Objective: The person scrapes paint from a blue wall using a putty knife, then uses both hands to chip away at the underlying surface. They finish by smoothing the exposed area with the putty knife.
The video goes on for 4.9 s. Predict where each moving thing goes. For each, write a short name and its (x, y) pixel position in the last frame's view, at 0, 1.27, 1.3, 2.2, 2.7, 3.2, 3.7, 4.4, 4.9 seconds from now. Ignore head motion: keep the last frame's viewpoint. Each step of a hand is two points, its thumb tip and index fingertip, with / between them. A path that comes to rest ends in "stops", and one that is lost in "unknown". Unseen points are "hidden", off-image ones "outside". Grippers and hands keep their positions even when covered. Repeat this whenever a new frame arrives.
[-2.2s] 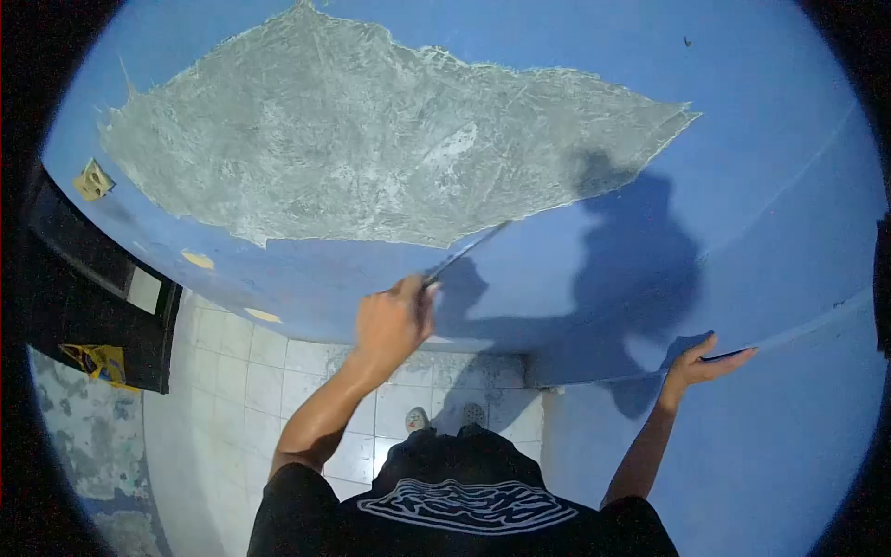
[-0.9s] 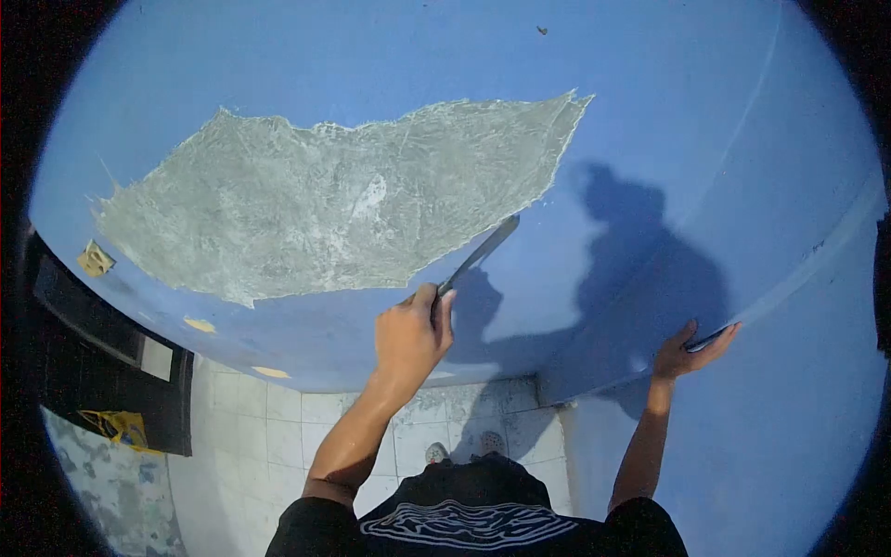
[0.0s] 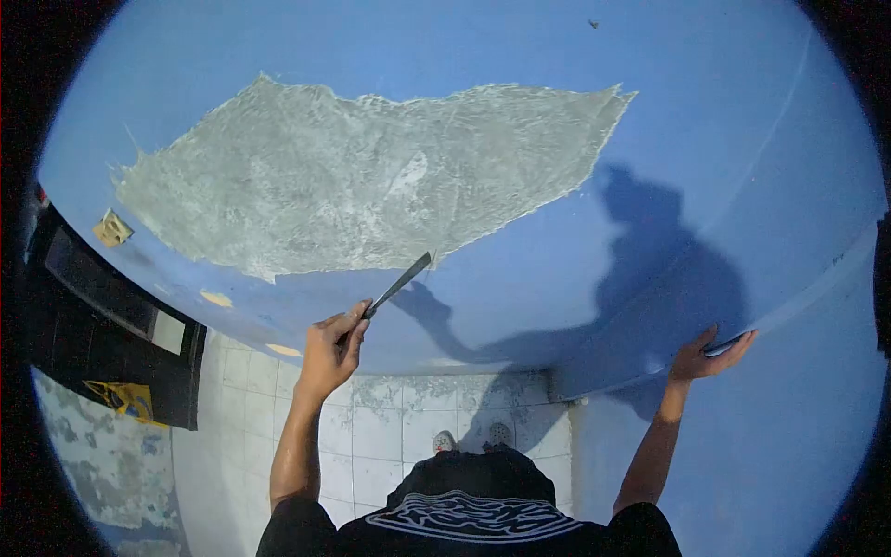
putty knife with dark handle: (384, 297) (400, 273) (402, 278) (391, 297) (393, 304) (404, 295) (458, 293) (469, 258) (484, 256)
left hand: (362, 322)/(366, 302) (383, 301)/(373, 296) (386, 302)/(376, 297) (376, 312)/(361, 324) (379, 314)/(363, 314) (400, 304)/(376, 304) (427, 302)/(425, 299) (432, 267)/(427, 262) (443, 267)/(434, 265)

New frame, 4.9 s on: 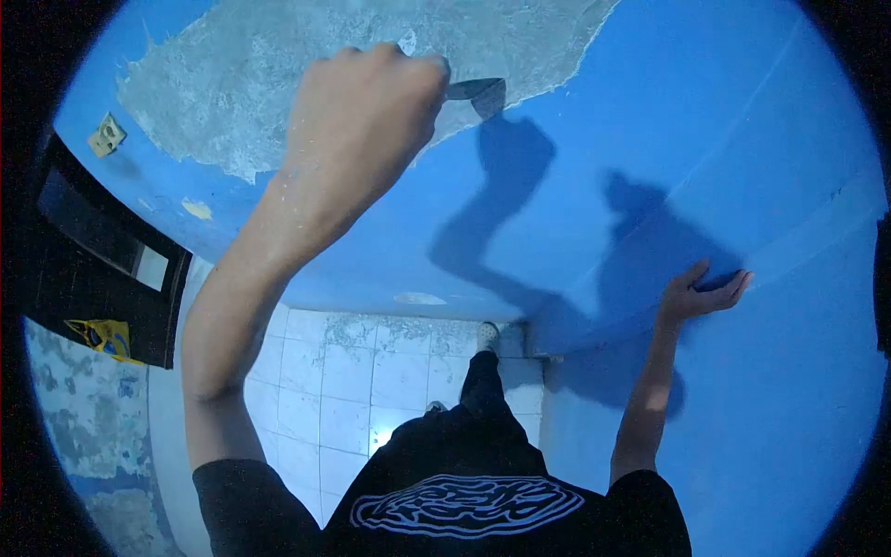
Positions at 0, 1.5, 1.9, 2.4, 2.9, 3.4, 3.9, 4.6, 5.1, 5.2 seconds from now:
putty knife with dark handle: (457, 91) (587, 64) (530, 57) (559, 82) (577, 84) (587, 58) (533, 52) (518, 87) (512, 96) (499, 90)
left hand: (413, 96)/(405, 97) (535, 43)/(522, 21) (495, 51)/(491, 38) (513, 63)/(505, 61) (543, 70)/(530, 59) (554, 36)/(543, 38) (502, 44)/(505, 46) (467, 96)/(461, 95) (465, 97)/(457, 92) (459, 99)/(448, 93)

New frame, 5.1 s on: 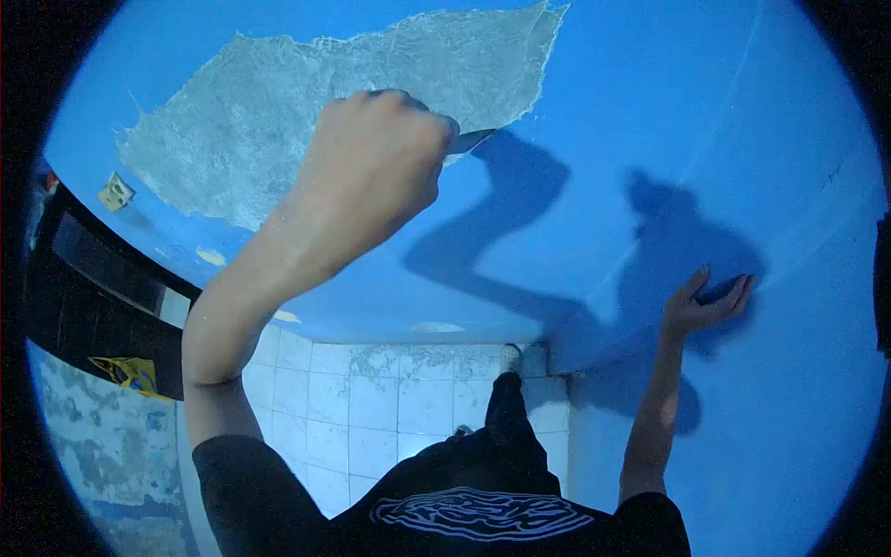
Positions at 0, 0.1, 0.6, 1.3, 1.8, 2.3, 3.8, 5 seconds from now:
putty knife with dark handle: (464, 142) (446, 140) (441, 148) (454, 143) (451, 140) (465, 131) (475, 123) (411, 140)
left hand: (417, 152)/(408, 149) (409, 157)/(397, 154) (405, 159)/(394, 153) (419, 152)/(408, 146) (426, 142)/(403, 142) (436, 122)/(417, 113) (443, 117)/(426, 109) (393, 164)/(382, 161)

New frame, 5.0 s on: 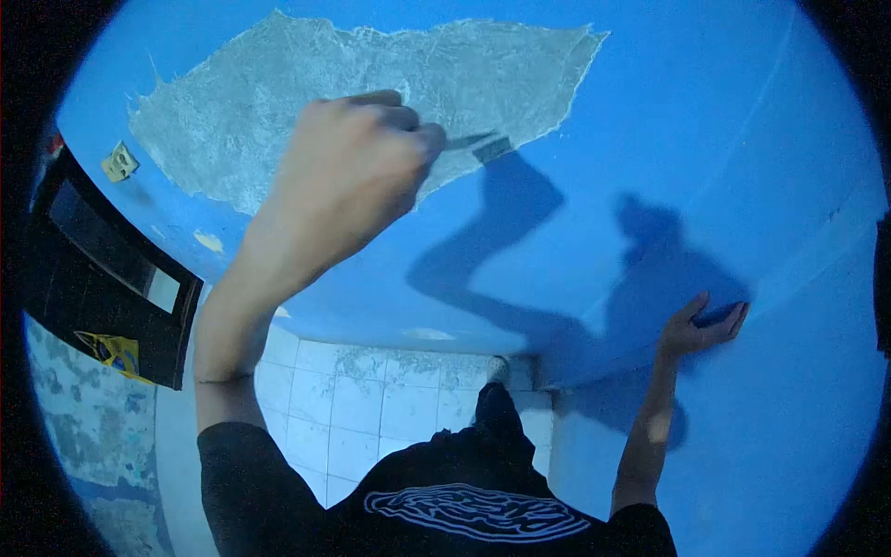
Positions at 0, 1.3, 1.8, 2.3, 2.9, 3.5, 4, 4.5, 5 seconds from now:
putty knife with dark handle: (451, 143) (423, 166) (412, 172) (356, 184) (402, 196) hidden hidden hidden (438, 414)
left hand: (430, 164)/(419, 160) (382, 195)/(376, 187) (379, 199)/(374, 192) (339, 205)/(314, 220) (380, 224)/(373, 218) (382, 228)/(380, 219) (371, 220)/(366, 215) (373, 230)/(368, 225) (424, 425)/(423, 423)
right hand: (709, 290)/(742, 301) (707, 288)/(741, 302) (707, 287)/(741, 301) (703, 284)/(739, 299) (704, 286)/(738, 298) (703, 286)/(739, 301) (702, 287)/(739, 301) (702, 289)/(738, 303) (486, 386)/(490, 370)

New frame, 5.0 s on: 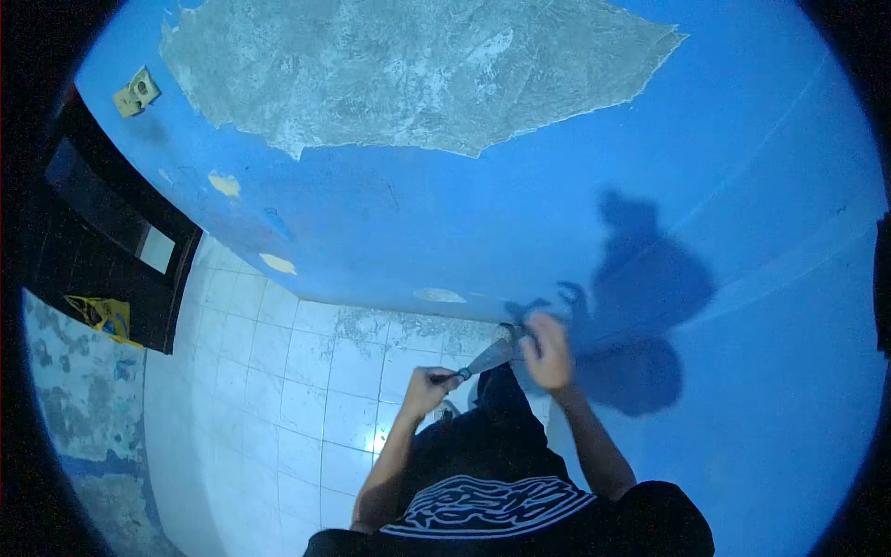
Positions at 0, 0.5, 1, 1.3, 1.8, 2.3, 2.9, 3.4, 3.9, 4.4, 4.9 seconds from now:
putty knife with dark handle: (473, 368) (449, 346) (485, 280) (474, 277) (479, 239) (528, 119) (500, 133) (513, 114) (482, 138) (517, 120) (531, 108)
left hand: (459, 379)/(457, 378) (438, 348)/(438, 347) (450, 292)/(458, 293) (429, 292)/(424, 281) (411, 257)/(433, 244) (467, 164)/(493, 131) (464, 168)/(482, 145) (496, 132)/(499, 131) (498, 140)/(489, 126) (490, 147)/(484, 140) (513, 132)/(503, 138)
right hand: (527, 339)/(533, 322) (458, 354)/(456, 330) (464, 307)/(460, 289) (444, 313)/(452, 295) (406, 292)/(439, 279) (422, 157)/(427, 141) (419, 149)/(430, 139) (403, 155)/(413, 145) (361, 171)/(367, 171) (407, 169)/(413, 159) (420, 129)/(457, 109)

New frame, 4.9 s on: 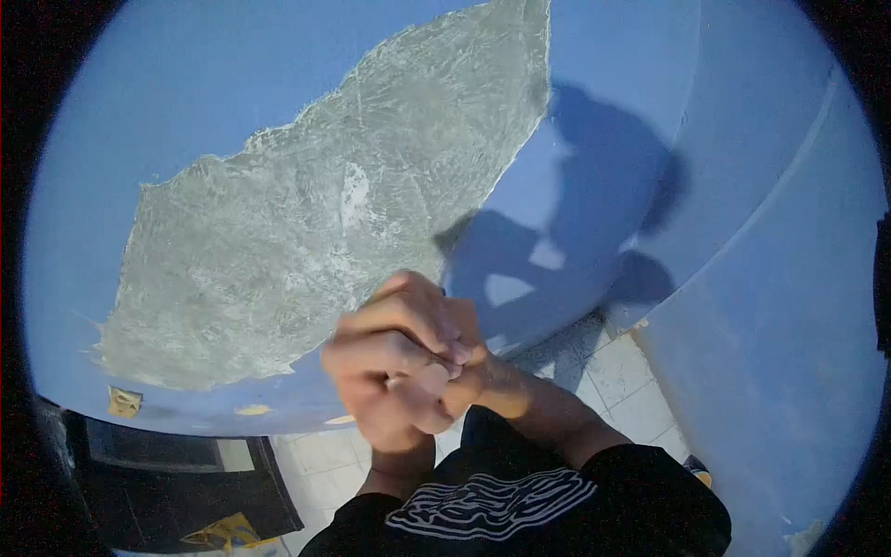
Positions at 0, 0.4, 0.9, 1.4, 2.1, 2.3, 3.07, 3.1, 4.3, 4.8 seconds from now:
putty knife with dark handle: (443, 283) (437, 285) (450, 275) (469, 262) (508, 255) (516, 276) (546, 246) (559, 216) (537, 193) (497, 271)
left hand: (445, 379)/(441, 379) (408, 414)/(410, 394) (456, 377)/(452, 365) (476, 354)/(455, 361) (489, 375)/(493, 359) (510, 370)/(485, 367) (469, 382)/(496, 377) (466, 392)/(496, 385) (347, 224)/(432, 105) (263, 367)/(390, 258)
right hand: (360, 396)/(372, 349) (357, 370)/(372, 348) (368, 404)/(378, 384) (390, 400)/(378, 348) unknown

